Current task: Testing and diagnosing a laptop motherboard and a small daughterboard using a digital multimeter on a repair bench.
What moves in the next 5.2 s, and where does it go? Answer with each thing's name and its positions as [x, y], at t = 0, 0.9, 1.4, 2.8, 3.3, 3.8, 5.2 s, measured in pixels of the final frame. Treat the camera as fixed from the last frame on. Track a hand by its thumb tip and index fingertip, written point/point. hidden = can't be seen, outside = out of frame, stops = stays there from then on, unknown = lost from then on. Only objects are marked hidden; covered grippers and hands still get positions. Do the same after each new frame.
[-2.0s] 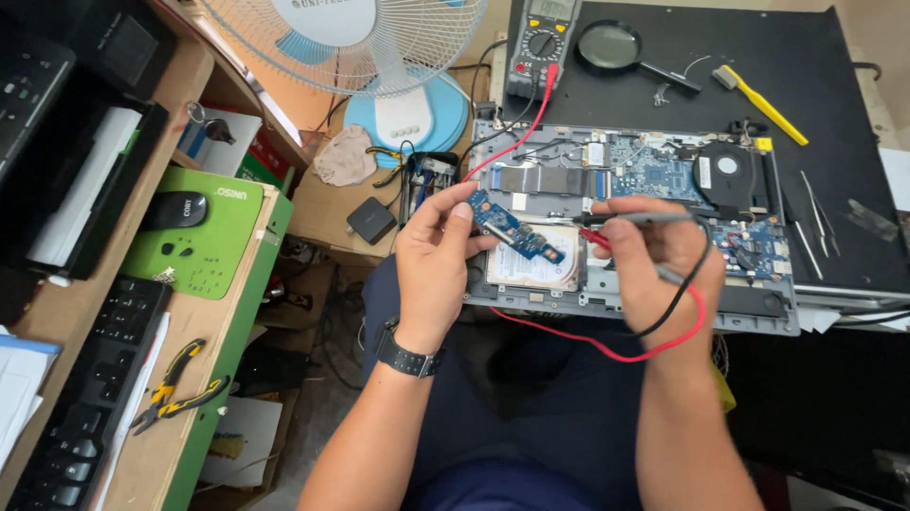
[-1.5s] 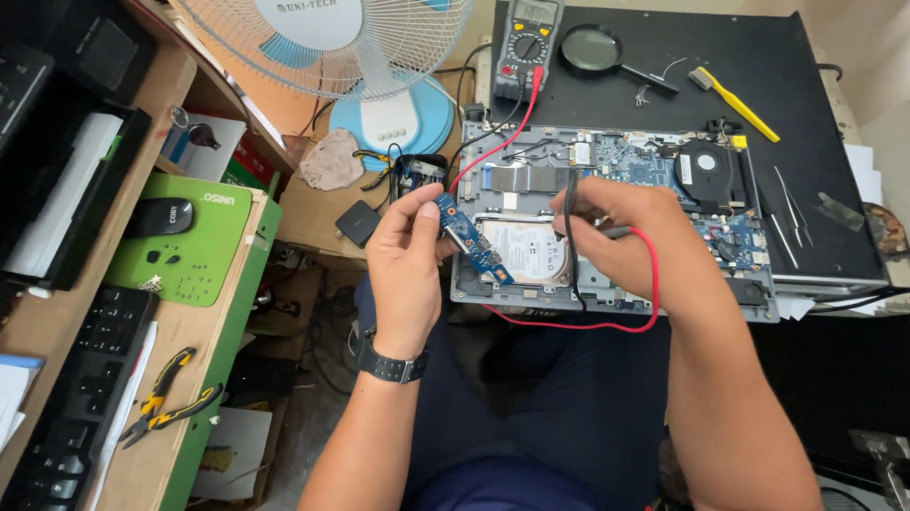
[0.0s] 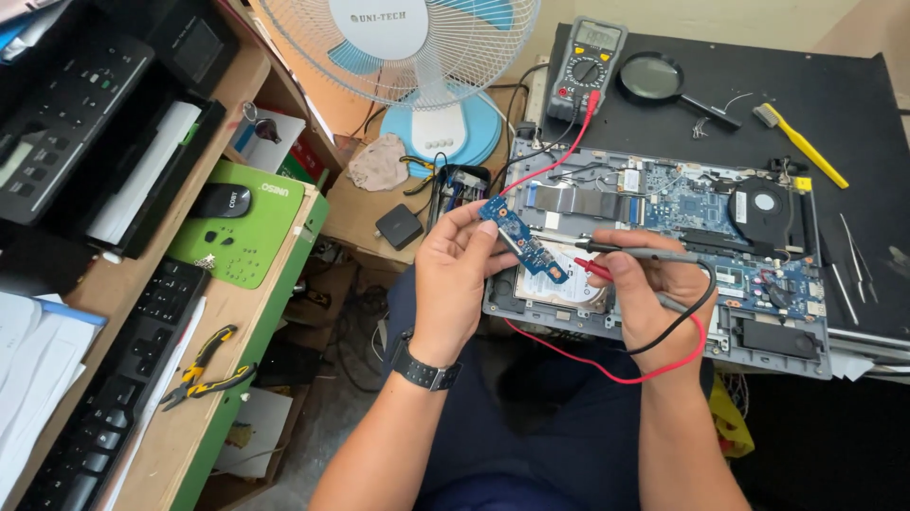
small blue daughterboard: [522, 240] [524, 239] [539, 226] [529, 281] [531, 282] [498, 227] [573, 201]
black-lead multimeter probe: [643, 253] [646, 252] [654, 252] [636, 248] [636, 247] [679, 249] [678, 282]
red-lead multimeter probe: [636, 288] [638, 287] [644, 288] [629, 288] [629, 285] [661, 287] [666, 321]
left hand: [488, 226]/[488, 207] [494, 231]/[492, 207] [514, 214]/[511, 187] [508, 294]/[525, 297] [507, 295]/[524, 298] [489, 217]/[473, 168] [571, 257]/[582, 208]
right hand: [613, 254]/[612, 238] [617, 255]/[617, 242] [629, 254]/[628, 242] [611, 251]/[610, 241] [612, 249]/[613, 239] [659, 247]/[656, 236] [652, 278]/[649, 268]

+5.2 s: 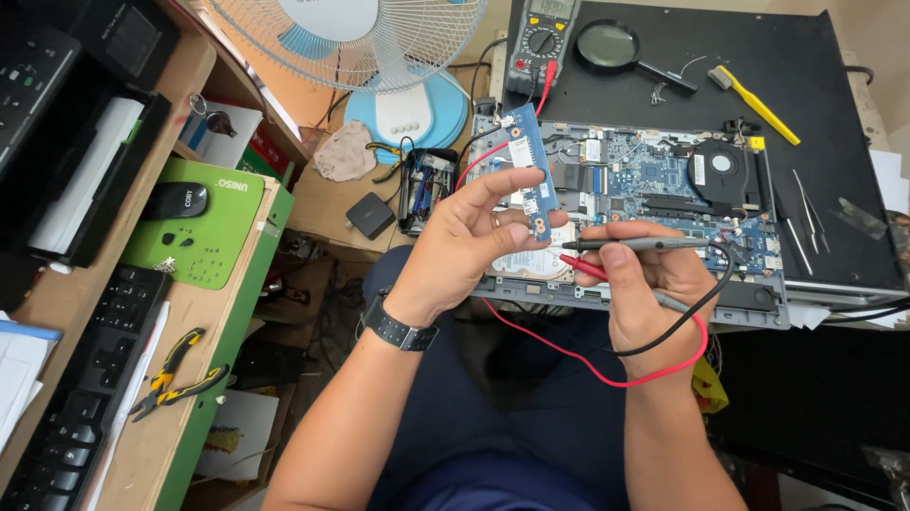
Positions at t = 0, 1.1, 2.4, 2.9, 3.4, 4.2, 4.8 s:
small blue daughterboard: [530, 170] [514, 174] stops
black-lead multimeter probe: [637, 244] [600, 233] [593, 230] stops
red-lead multimeter probe: [628, 284] [597, 271] [589, 265] stops
left hand: [533, 228]/[541, 177] [512, 228]/[524, 187] [512, 231]/[523, 179] stops
right hand: [612, 242]/[610, 233] [576, 237]/[578, 225] [569, 238]/[572, 222] stops

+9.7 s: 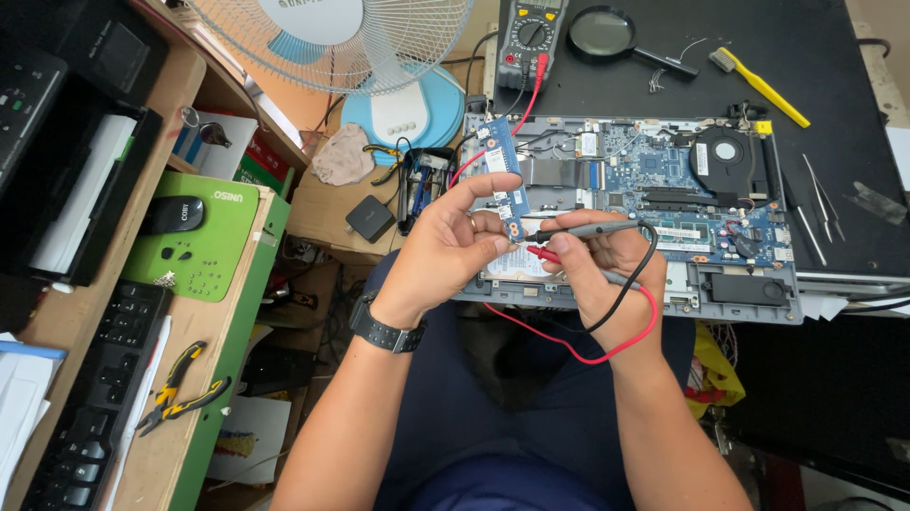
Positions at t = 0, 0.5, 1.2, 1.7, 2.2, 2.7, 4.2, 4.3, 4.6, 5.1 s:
small blue daughterboard: [503, 175] [502, 175] [500, 173] [499, 174] [499, 174] [500, 174] [500, 173] [496, 174] [489, 179] [480, 175]
black-lead multimeter probe: [583, 231] [583, 233] [591, 232] [589, 232] [587, 231] [586, 231] [589, 232] [600, 233] [602, 241] [591, 255]
left hand: [506, 243]/[515, 179] [504, 244]/[510, 182] [506, 243]/[510, 179] [507, 242]/[510, 177] [507, 243]/[511, 179] [507, 244]/[511, 179] [507, 244]/[509, 180] [505, 243]/[507, 179] [501, 243]/[501, 177] [495, 234]/[491, 184]
right hand: [559, 240]/[562, 224] [558, 242]/[561, 224] [563, 238]/[567, 223] [561, 240]/[565, 224] [562, 239]/[566, 223] [561, 239]/[566, 224] [560, 238]/[567, 223] [573, 238]/[577, 225] [579, 239]/[582, 227] [564, 256]/[566, 241]

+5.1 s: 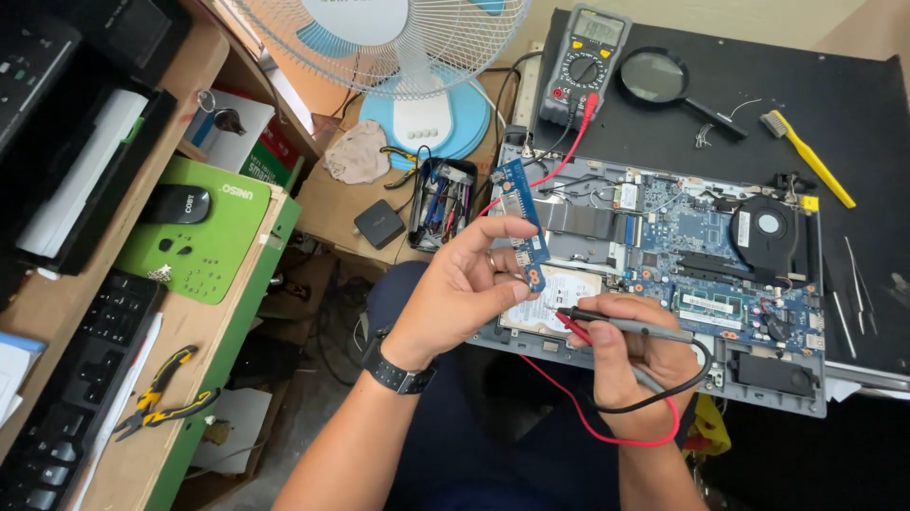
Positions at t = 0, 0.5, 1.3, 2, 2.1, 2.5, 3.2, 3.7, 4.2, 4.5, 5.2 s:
small blue daughterboard: [522, 223] [516, 220] [530, 226] [532, 239] [525, 245] [529, 241] [508, 265] [549, 273] [540, 293] [535, 291] [553, 333]
black-lead multimeter probe: [628, 325] [615, 327] [618, 324] [622, 338] [621, 341] [616, 347] [623, 355] [607, 369] [627, 355] [615, 350] [675, 364]
red-lead multimeter probe: [611, 355] [615, 353] [614, 355] [621, 374] [622, 379] [639, 403] [620, 398] [639, 420] [626, 393] [614, 386] [670, 394]
left hand: [529, 287]/[532, 234] [517, 284]/[516, 231] [533, 283]/[533, 244] [530, 289]/[550, 244] [524, 287]/[547, 235] [502, 294]/[543, 262] [514, 296]/[518, 227] [562, 312]/[551, 237] [563, 323]/[549, 264] [554, 309]/[548, 277] [542, 317]/[556, 323]
right hand: [600, 322]/[603, 305] [586, 323]/[592, 307] [589, 323]/[593, 302] [597, 331]/[598, 311] [593, 334]/[596, 312] [593, 346]/[587, 329] [593, 346]/[592, 327] [578, 356]/[588, 340] [600, 339]/[602, 329] [588, 335]/[594, 326] [641, 343]/[647, 322]

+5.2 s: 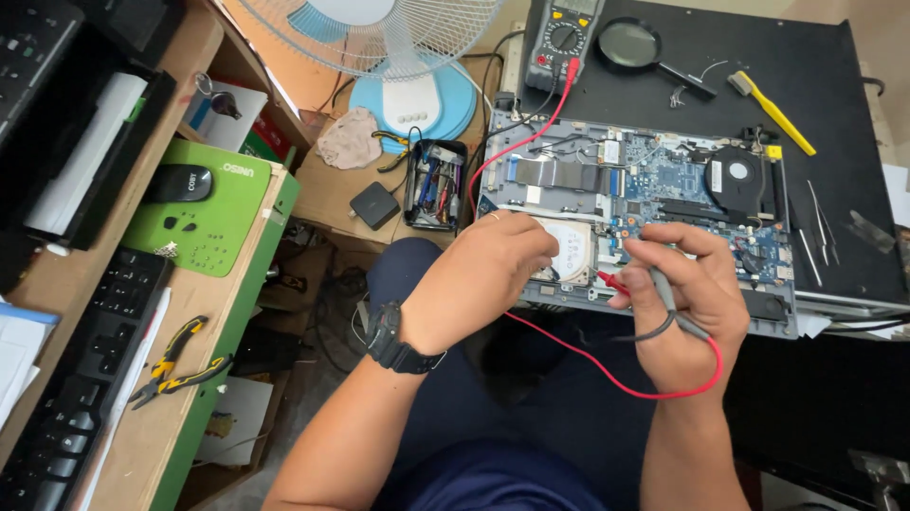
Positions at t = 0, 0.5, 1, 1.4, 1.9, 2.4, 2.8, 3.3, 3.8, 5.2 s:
small blue daughterboard: [549, 270] [491, 206] [489, 205] [496, 206] [497, 209] [502, 207] [511, 208] [524, 210] [531, 215] [543, 223]
black-lead multimeter probe: [660, 281] [638, 287] [615, 278] [570, 262] [553, 252] [545, 252] [538, 246] [530, 246] [535, 249] [515, 254]
red-lead multimeter probe: [657, 308] [649, 318] [652, 327] [601, 287] [623, 272] [700, 297] [653, 309] [592, 297] [577, 312] [623, 340]
left hand: [538, 256]/[551, 260] [538, 254]/[547, 259] [540, 255]/[556, 260] [508, 277]/[573, 245] [566, 284]/[547, 274] [557, 281]/[558, 269] [560, 268]/[567, 259] [557, 263]/[567, 257] [560, 271]/[565, 265] [541, 278]/[539, 269]
right hand: [629, 267]/[633, 246] [603, 285]/[610, 271] [604, 276]/[591, 271] [559, 282]/[577, 278] [594, 253]/[583, 245] [644, 288]/[655, 249] [604, 290]/[600, 276] [569, 277]/[567, 263] [560, 279]/[553, 265] [594, 293]/[579, 279]

